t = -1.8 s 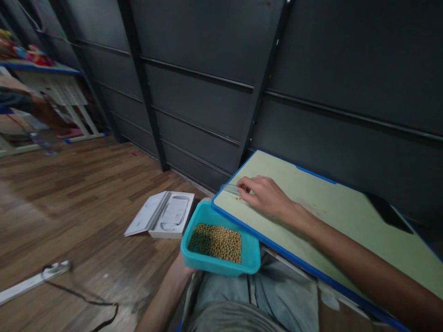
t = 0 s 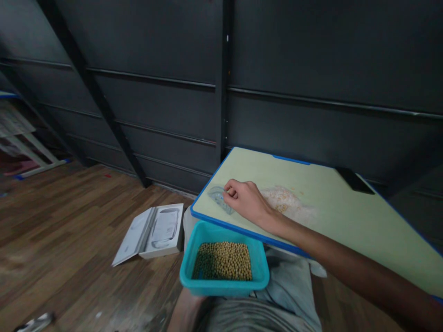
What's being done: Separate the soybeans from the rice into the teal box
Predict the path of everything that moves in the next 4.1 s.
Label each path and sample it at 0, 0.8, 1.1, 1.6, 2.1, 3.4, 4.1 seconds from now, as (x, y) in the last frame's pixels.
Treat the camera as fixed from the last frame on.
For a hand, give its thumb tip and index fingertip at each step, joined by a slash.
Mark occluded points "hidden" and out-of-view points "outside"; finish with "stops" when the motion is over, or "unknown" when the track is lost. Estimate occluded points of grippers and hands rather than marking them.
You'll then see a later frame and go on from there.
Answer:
clear plastic protractor: (221, 198) (264, 192) (268, 184) (262, 191) (256, 194) (247, 203) (245, 210)
right hand: (227, 195)/(224, 195) (271, 190)/(270, 191) (277, 183)/(274, 183) (270, 188)/(267, 187) (263, 190)/(261, 188) (255, 199)/(252, 197) (252, 205)/(248, 204)

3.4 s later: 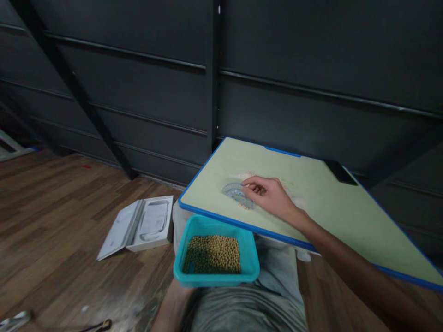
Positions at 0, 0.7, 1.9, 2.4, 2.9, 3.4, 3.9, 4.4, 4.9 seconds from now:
teal plastic box: (217, 252) (217, 252) (219, 252) (218, 252) (217, 252) (216, 251) (209, 249) (192, 247) (203, 248)
clear plastic protractor: (237, 195) (235, 201) (245, 189) (247, 177) (244, 179) (237, 183) (225, 185) (187, 192) (241, 181)
right hand: (245, 190)/(242, 189) (242, 197)/(238, 196) (252, 187)/(248, 185) (253, 172)/(249, 171) (249, 176)/(246, 174) (243, 179)/(236, 177) (232, 179)/(225, 178) (194, 187)/(189, 188) (248, 176)/(245, 175)

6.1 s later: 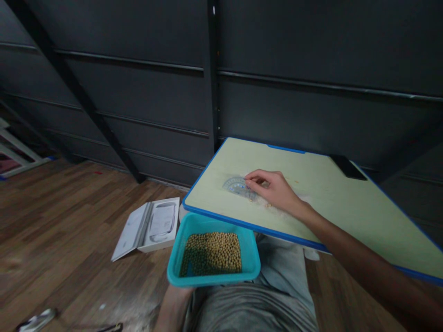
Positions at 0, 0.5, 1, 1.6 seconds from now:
clear plastic protractor: (239, 187) (236, 194) (234, 209) (248, 210)
left hand: (191, 248)/(192, 244) (192, 250)/(192, 245) (199, 244)/(194, 250) (197, 251)/(197, 246)
right hand: (248, 183)/(245, 182) (245, 189)/(240, 189) (243, 204)/(238, 203) (258, 207)/(251, 205)

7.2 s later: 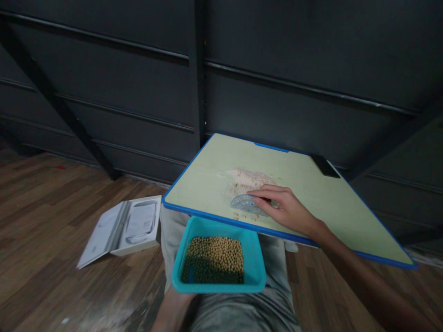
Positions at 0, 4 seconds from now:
clear plastic protractor: (248, 205) (236, 181)
right hand: (256, 201)/(246, 196) (244, 176)/(238, 179)

